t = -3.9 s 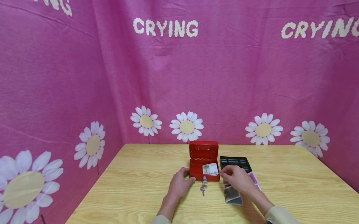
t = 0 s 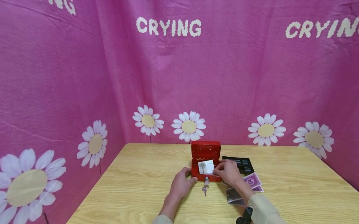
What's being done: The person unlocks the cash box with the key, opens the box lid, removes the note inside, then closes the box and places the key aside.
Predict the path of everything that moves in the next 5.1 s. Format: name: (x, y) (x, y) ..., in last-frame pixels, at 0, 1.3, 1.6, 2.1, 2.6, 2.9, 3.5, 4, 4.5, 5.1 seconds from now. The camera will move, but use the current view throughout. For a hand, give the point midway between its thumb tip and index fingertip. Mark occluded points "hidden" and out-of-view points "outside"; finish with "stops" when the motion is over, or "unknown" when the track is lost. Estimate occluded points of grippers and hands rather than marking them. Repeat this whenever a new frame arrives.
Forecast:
white folded banknote with tree picture: (206, 167) (216, 161) (221, 163) (231, 172) (240, 179) (246, 183) (257, 190) (261, 197) (260, 200) (260, 200)
right hand: (216, 169) (224, 163) (229, 165) (237, 173) (248, 179) (253, 180) (264, 187) (267, 190) (267, 192) (264, 183)

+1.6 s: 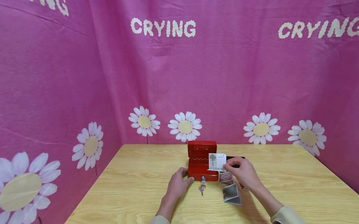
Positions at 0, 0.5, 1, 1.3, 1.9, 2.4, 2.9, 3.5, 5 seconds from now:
white folded banknote with tree picture: (217, 162) (227, 170) (236, 177) (241, 181) (253, 189) (256, 195) stops
right hand: (225, 164) (233, 172) (244, 177) (248, 179) (259, 185) (262, 188) (262, 190) (260, 181) (248, 164)

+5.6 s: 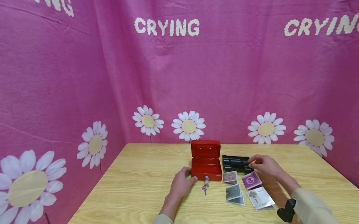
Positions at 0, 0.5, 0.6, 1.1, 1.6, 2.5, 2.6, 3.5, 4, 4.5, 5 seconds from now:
black coin tray: (237, 164) (237, 164) (237, 164) (238, 163) (238, 158) (237, 164) (237, 164) (213, 164) (207, 164) stops
right hand: (248, 162) (250, 162) (250, 162) (249, 164) (249, 159) (247, 162) (247, 162) (226, 162) (220, 161) stops

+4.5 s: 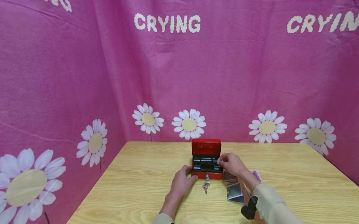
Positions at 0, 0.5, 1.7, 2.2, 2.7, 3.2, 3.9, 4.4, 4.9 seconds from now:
left hand: (197, 169) (197, 169) (195, 159) (194, 149) (196, 142) (196, 143) (196, 153) (196, 160) (196, 167)
right hand: (219, 161) (219, 162) (225, 154) (223, 151) (222, 144) (222, 144) (222, 155) (223, 162) (223, 167)

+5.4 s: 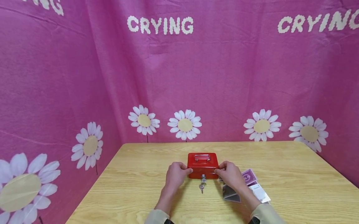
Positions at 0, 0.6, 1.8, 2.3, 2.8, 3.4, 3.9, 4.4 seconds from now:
right hand: (218, 168) (218, 169) (209, 178) (207, 179) stops

